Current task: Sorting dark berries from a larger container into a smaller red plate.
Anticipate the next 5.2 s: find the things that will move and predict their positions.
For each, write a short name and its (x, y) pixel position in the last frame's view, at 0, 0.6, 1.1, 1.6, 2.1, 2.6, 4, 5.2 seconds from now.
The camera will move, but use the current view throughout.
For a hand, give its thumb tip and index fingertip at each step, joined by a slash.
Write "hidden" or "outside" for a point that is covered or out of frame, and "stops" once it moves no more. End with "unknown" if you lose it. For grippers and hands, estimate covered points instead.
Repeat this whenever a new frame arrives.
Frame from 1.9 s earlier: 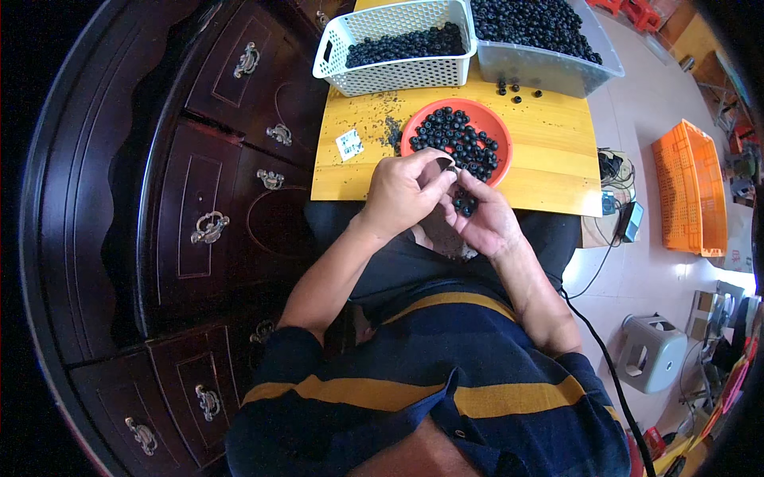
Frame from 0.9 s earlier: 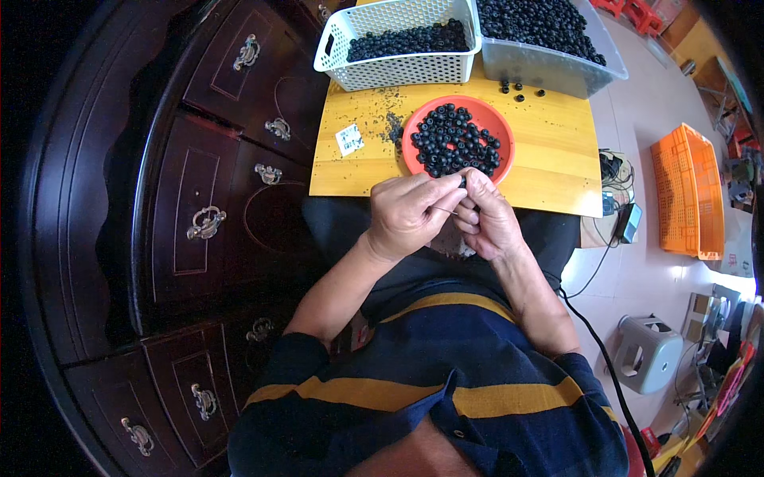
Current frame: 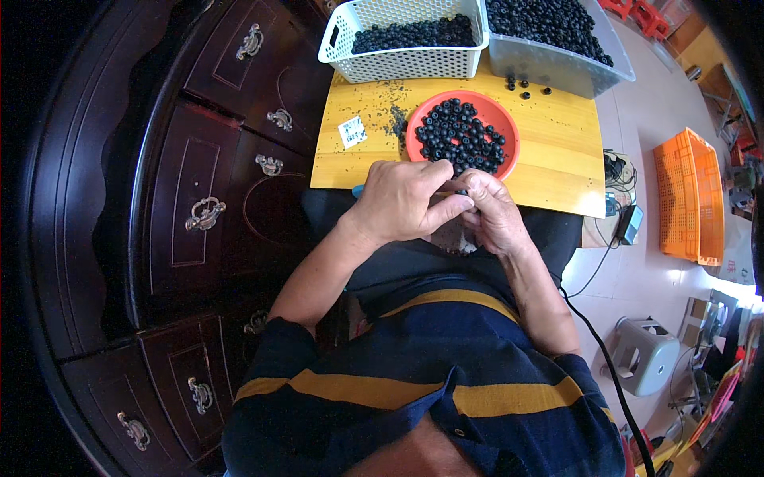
small knife with turquoise handle: (412, 191) (433, 182) (433, 164) (439, 161) (453, 147) (390, 108) (401, 158) (450, 195)
red plate of dark berries: (463, 136) (463, 136) (463, 136) (463, 136) (469, 133) (462, 140) (502, 123) (502, 123)
handful of dark berries: hidden hidden hidden hidden (477, 201) (487, 176) (553, 170) (469, 211)
left hand: (468, 203)/(439, 188) (463, 201)/(440, 187) (459, 183)/(460, 180) (466, 180)/(459, 177) (461, 167)/(457, 161) (417, 114)/(411, 115) (419, 169)/(410, 167) (453, 200)/(449, 186)
right hand: (473, 176)/(464, 194) (476, 172)/(467, 190) (476, 176)/(464, 195) (475, 169)/(459, 180) (476, 165)/(459, 173) (487, 143)/(476, 148) (562, 141)/(551, 139) (464, 181)/(442, 178)

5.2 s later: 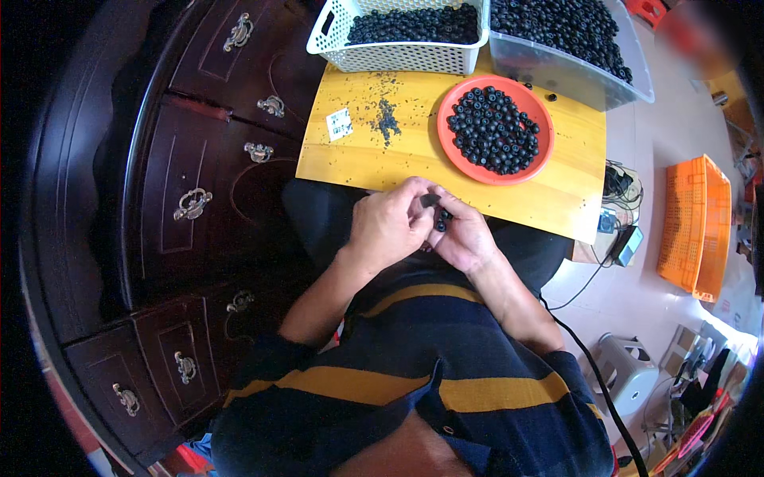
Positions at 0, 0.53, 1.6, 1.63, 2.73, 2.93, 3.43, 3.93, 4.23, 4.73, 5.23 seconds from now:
small knife with turquoise handle: (424, 203) (418, 200) (397, 231) (396, 230) (396, 208) (404, 199) (416, 175) (401, 65) (377, 10) (371, 90) (375, 164)
handful of dark berries: (443, 221) (455, 211) hidden hidden hidden hidden hidden (464, 193) (499, 177) (505, 149) hidden
single dark berry: hidden (440, 187) (421, 200) (420, 200) (426, 204) (430, 197) (450, 148) hidden hidden hidden hidden
left hand: (427, 209)/(424, 194) (434, 199)/(438, 179) (418, 211)/(413, 204) (417, 212)/(411, 206) (431, 216)/(409, 207) (432, 212)/(418, 200) (441, 167)/(444, 150) (414, 76)/(406, 64) (393, 21)/(381, 12) (391, 110)/(386, 103) (391, 179)/(384, 166)
right hand: (441, 189)/(419, 184) (456, 177)/(437, 192) (439, 189)/(426, 204) (440, 188)/(426, 203) (442, 188)/(435, 204) (445, 183)/(437, 201) (461, 145)/(454, 159) (470, 156)/(445, 163) (519, 146)/(494, 139) (524, 122)/(503, 111) (527, 103)/(521, 92)

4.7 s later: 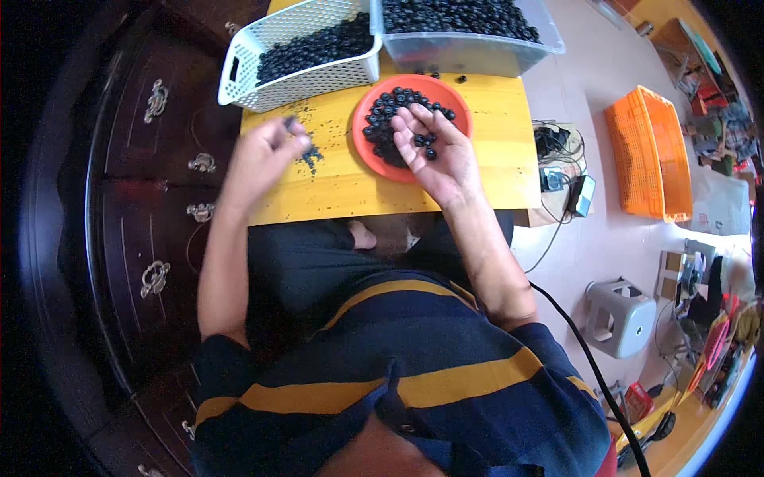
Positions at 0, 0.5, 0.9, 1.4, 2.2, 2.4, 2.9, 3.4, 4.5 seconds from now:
small knife with turquoise handle: (284, 125) (305, 196) (266, 183) (260, 176) (252, 167) stops
pile of dark scraps: (310, 156) (310, 156) (310, 156) (310, 156) (310, 156) (311, 154) (302, 155) (302, 164) (334, 228)
left hand: (307, 140)/(301, 135) (324, 205)/(315, 195) (270, 186)/(267, 179) (256, 150)/(254, 150) (315, 125)/(308, 103) (326, 139)/(313, 107) (327, 118)/(331, 92) (323, 128)/(349, 141) (292, 166)/(320, 169)
right hand: (437, 113)/(414, 108) (436, 94)/(430, 84) (391, 155)/(368, 156) (355, 216)/(331, 233) (339, 200)/(313, 221) (338, 195)/(313, 216) (343, 195)/(318, 215) (333, 195)/(308, 213) (333, 199)/(310, 219)

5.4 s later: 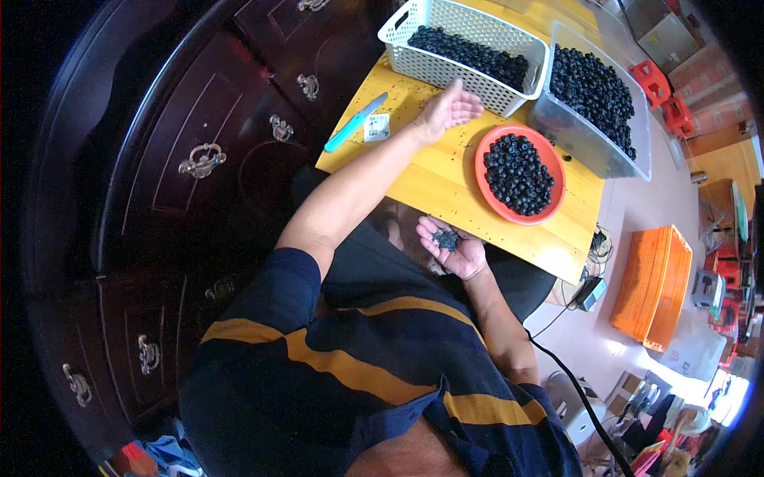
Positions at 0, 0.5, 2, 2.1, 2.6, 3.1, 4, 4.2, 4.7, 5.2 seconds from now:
small knife with turquoise handle: (356, 122) (356, 122) (356, 122) (356, 122) (356, 122) (367, 112) (380, 51) (407, 47) (419, 53) (419, 53)
pile of dark scraps: (446, 238) (447, 238) (429, 233) (429, 232) (420, 228) (419, 227) (421, 232) (421, 231) (415, 234) (414, 225)
left hand: (454, 77)/(477, 101) (450, 141)/(462, 148) (443, 44)/(456, 64) (451, 55)/(463, 74) (452, 180)/(449, 200) (371, 112)/(362, 107) (418, 59)/(419, 58) (430, 59)/(430, 58) (408, 44)/(421, 60) (449, 111)/(457, 135)
right hand: (454, 219)/(429, 215) (459, 215)/(435, 211) (440, 208)/(415, 208) (439, 207)/(413, 208) (429, 203)/(402, 207) (428, 203)/(398, 207) (430, 208)/(403, 210) (428, 208)/(401, 211) (419, 211)/(392, 219) (421, 200)/(396, 209)

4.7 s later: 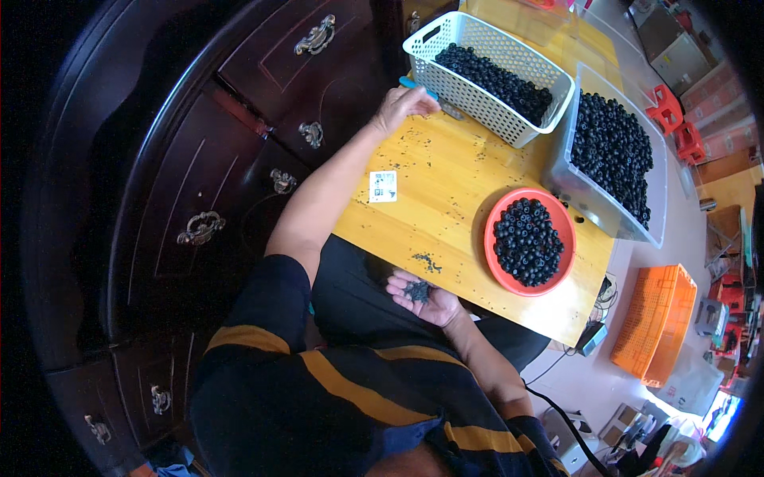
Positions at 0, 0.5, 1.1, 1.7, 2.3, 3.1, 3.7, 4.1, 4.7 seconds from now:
pile of dark scraps: (418, 291) (419, 283) (427, 293) (402, 274) (398, 278) (388, 269) (397, 274) (416, 283) (425, 284)
left hand: (418, 85)/(431, 103) (459, 171)/(466, 194) (429, 281)/(438, 286) (394, 92)/(413, 117) (391, 261)/(404, 274) (350, 124)/(375, 147) (397, 257)/(416, 267) (475, 103)/(488, 127) (516, 104)/(522, 123)
right hand: (423, 266)/(395, 273) (426, 256)/(400, 265) (436, 270)/(414, 268) (408, 248)/(383, 255) (401, 247)/(377, 248) (390, 246)/(366, 250) (408, 244)/(380, 247) (427, 256)/(399, 257) (448, 256)/(422, 250)

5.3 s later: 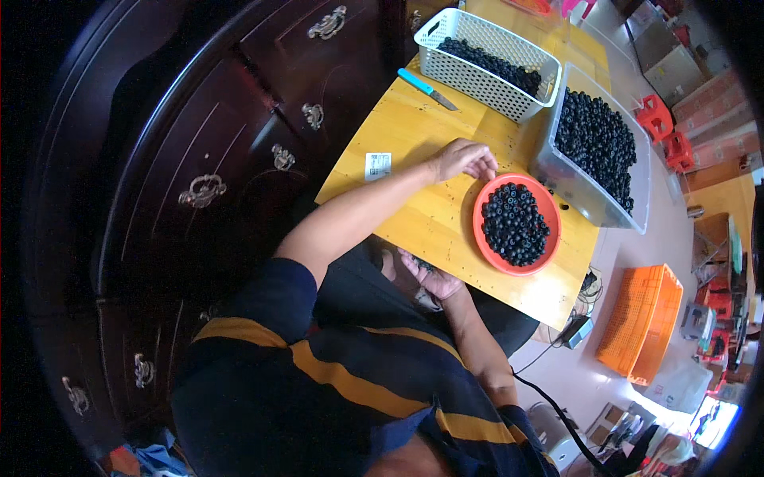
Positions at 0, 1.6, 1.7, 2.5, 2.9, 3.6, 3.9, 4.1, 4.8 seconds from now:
pile of dark scraps: (424, 267) (425, 266) (426, 268) (426, 262) (427, 259) (430, 260) (438, 263) (441, 266) (453, 278)
left hand: (484, 145)/(492, 167) (501, 170)/(504, 174) (498, 153)/(501, 158) (511, 136)/(516, 144) (465, 230)/(466, 237) (467, 225)/(469, 230) (488, 236)/(487, 244) (497, 199)/(500, 207) (485, 258)/(482, 267)
right hand: (440, 237)/(415, 233) (440, 250)/(416, 242) (441, 250)/(417, 242) (445, 245)/(426, 237) (444, 240)/(421, 236) (440, 244)/(421, 241) (449, 249)/(431, 244) (453, 251)/(435, 245) (458, 266)/(442, 256)

